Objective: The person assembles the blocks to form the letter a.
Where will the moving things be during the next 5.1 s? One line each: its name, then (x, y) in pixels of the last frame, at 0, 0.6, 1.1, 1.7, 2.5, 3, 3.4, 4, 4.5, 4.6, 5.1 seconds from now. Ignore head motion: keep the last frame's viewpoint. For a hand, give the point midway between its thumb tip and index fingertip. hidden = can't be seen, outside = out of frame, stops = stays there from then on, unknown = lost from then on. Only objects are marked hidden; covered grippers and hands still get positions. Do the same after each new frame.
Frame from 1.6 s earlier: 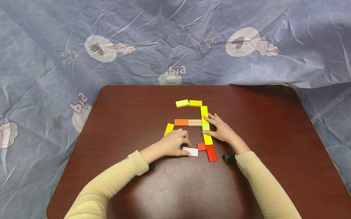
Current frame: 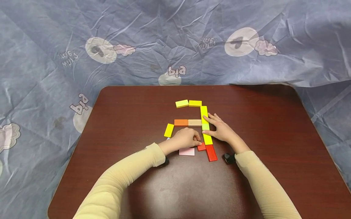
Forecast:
left hand: (204, 144) (204, 145) (197, 130) (176, 130) unknown

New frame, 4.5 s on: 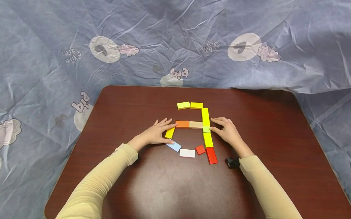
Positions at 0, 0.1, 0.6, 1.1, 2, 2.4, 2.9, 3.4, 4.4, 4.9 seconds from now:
right hand: (215, 124) (214, 124) (213, 123) (214, 137) (213, 140) (213, 140) (205, 147) (202, 151) (194, 154) (194, 153)

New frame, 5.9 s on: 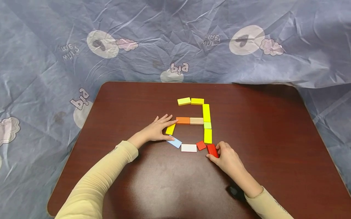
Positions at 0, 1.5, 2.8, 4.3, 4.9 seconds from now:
right hand: (216, 154) (218, 153) (205, 147) stops

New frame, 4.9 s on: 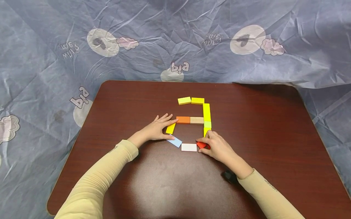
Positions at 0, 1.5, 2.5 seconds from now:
right hand: (202, 147) (218, 151) (214, 122)

